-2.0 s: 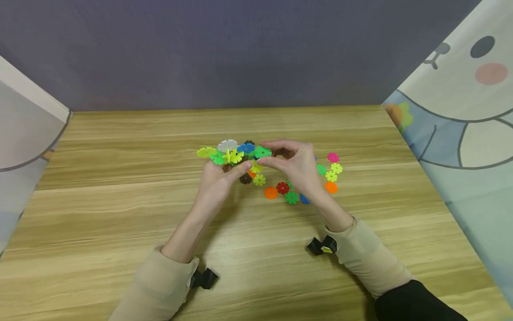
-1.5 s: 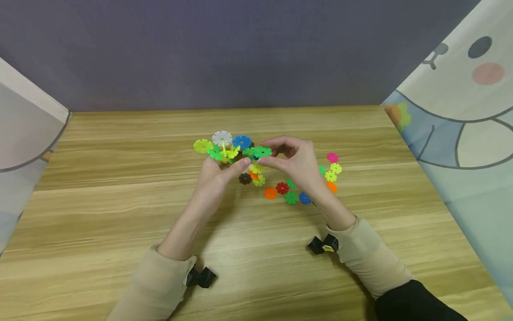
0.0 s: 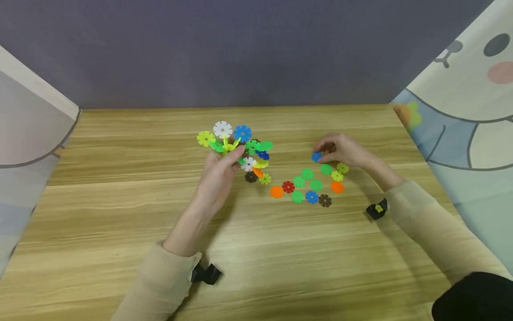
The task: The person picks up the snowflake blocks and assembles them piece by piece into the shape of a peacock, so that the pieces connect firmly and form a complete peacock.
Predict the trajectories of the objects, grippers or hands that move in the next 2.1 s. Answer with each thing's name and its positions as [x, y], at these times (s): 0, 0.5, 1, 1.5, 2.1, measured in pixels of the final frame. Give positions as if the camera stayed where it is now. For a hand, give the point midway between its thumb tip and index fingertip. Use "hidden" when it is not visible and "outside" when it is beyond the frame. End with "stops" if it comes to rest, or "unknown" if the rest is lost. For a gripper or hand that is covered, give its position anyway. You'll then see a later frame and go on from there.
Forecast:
multicolored snowflake block assembly: [236, 147] [238, 148] [242, 151] [247, 155] [245, 157]
blue snowflake block: [317, 156] [315, 146] [291, 145] [276, 153] [270, 155]
left hand: [242, 145] [250, 148] [254, 151] stops
right hand: [319, 157] [315, 142] [289, 144] [273, 155] [266, 159]

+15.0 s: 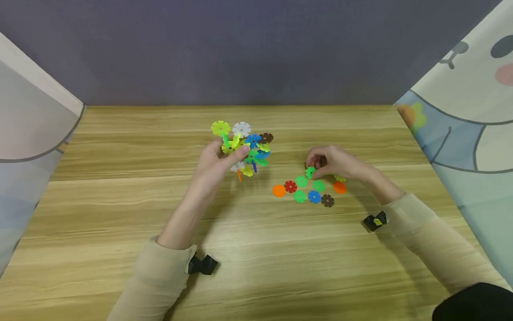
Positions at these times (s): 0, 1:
green snowflake block: [310, 172] [282, 139]
left hand: [244, 146] [253, 150]
right hand: [311, 174] [278, 140]

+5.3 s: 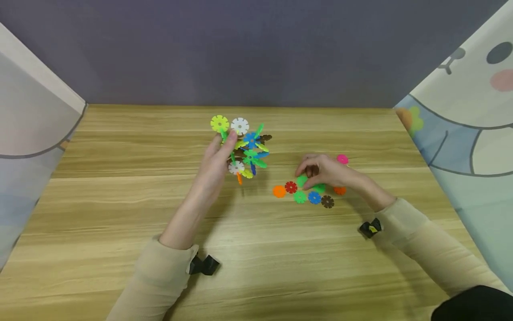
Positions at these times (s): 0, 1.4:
green snowflake block: [302, 181] [300, 162]
right hand: [301, 186] [299, 163]

